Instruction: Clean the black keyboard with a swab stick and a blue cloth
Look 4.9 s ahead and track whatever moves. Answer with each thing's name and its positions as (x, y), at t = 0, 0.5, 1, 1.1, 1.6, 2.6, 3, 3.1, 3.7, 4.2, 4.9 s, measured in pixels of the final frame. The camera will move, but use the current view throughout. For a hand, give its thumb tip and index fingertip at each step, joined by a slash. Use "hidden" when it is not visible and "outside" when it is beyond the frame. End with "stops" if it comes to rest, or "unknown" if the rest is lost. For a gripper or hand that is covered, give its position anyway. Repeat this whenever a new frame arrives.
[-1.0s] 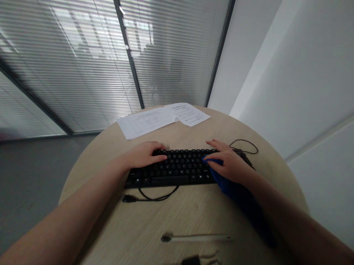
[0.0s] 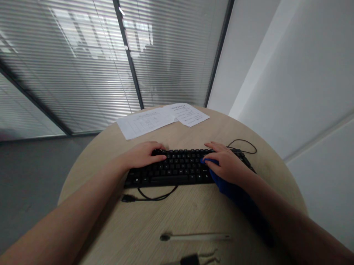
blue cloth: (238, 196) (239, 196) (239, 196) (240, 196) (241, 197) (247, 182) (268, 210) (252, 190) (243, 196) stops
right hand: (208, 161)/(203, 161) (212, 162)/(207, 161) (212, 163)/(206, 161) (213, 163)/(207, 161) (214, 162)/(210, 161) (240, 137)/(237, 140) (258, 177)/(257, 180) (235, 152)/(236, 155) (222, 162)/(216, 162) (220, 158)/(216, 158) (221, 159)/(217, 159)

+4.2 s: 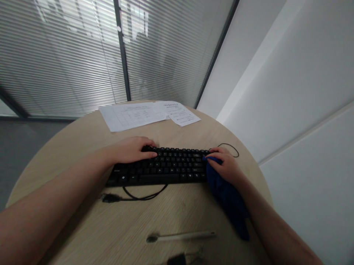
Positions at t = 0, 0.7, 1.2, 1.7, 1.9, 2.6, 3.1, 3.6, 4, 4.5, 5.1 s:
right hand: (209, 160)/(205, 160) (210, 160)/(206, 160) (209, 161)/(205, 161) (210, 161)/(205, 161) (210, 162)/(205, 162) (210, 161)/(205, 160) (210, 162)/(205, 161) (209, 162)/(205, 161) (210, 162)/(206, 162) (216, 156)/(213, 155) (213, 161)/(209, 162)

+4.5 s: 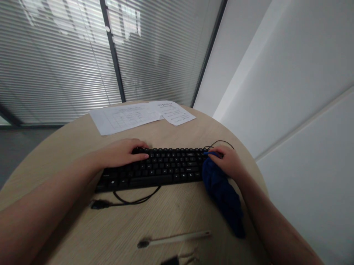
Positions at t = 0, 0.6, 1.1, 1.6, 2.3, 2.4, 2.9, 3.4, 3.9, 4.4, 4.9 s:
blue cloth: (223, 193) (223, 194) (223, 194) (223, 194) (224, 194) (224, 194) (224, 194) (224, 194) (225, 193) (252, 192) (234, 191)
right hand: (211, 155)/(208, 154) (208, 160)/(205, 161) (207, 159)/(204, 160) (208, 160)/(204, 161) (211, 159)/(210, 162) (212, 159)/(210, 163) (211, 160)/(208, 162) (212, 161)/(210, 164) (226, 154)/(226, 160) (265, 141)/(249, 147) (223, 158)/(219, 156)

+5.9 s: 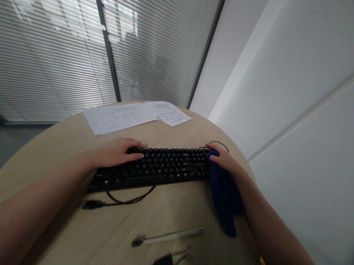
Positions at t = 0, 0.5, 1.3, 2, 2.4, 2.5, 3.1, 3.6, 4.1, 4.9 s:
right hand: (211, 157)/(206, 145) (210, 158)/(207, 144) (214, 158)/(209, 142) (214, 160)/(209, 142) (212, 159)/(207, 143) (212, 159)/(207, 144) (217, 159)/(209, 146) (215, 159)/(209, 146) (215, 158)/(207, 145) (219, 153)/(216, 147)

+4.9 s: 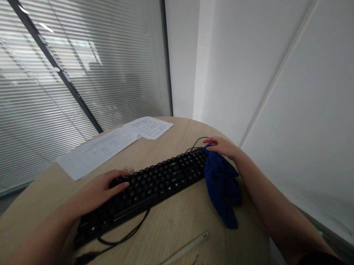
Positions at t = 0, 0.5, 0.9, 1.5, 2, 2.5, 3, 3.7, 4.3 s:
blue cloth: (222, 183) (224, 182) (224, 182) (225, 185) (226, 185) (227, 185) (227, 187) (229, 186) (227, 184)
left hand: (128, 183)/(132, 177) (128, 183)/(132, 176) (128, 183)/(132, 176) (123, 183)/(126, 176) (126, 181)/(127, 179) (127, 180)/(130, 180) (126, 180)/(128, 182) (126, 181)/(127, 185) (120, 182)/(123, 182)
right hand: (207, 149)/(203, 144) (214, 138)/(212, 134) (212, 146)/(204, 143) (210, 151)/(206, 151) (206, 153)/(208, 152) (207, 154)/(210, 154) (210, 159)/(208, 155) (207, 156)/(208, 154) (203, 147)/(207, 147)

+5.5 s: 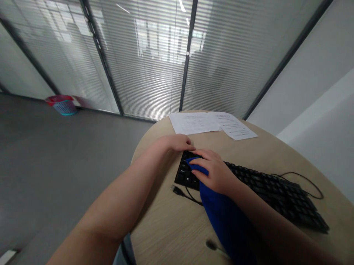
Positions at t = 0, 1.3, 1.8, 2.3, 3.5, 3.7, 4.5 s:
left hand: (195, 149)/(187, 152) (194, 143)/(187, 151) (195, 145)/(187, 152) (191, 158)/(189, 155) stops
right hand: (194, 171)/(189, 165) (190, 174)/(185, 168) (193, 175)/(189, 170) (191, 177)/(184, 167) (202, 171)/(196, 171) (202, 173)/(194, 171) (198, 171)/(193, 171)

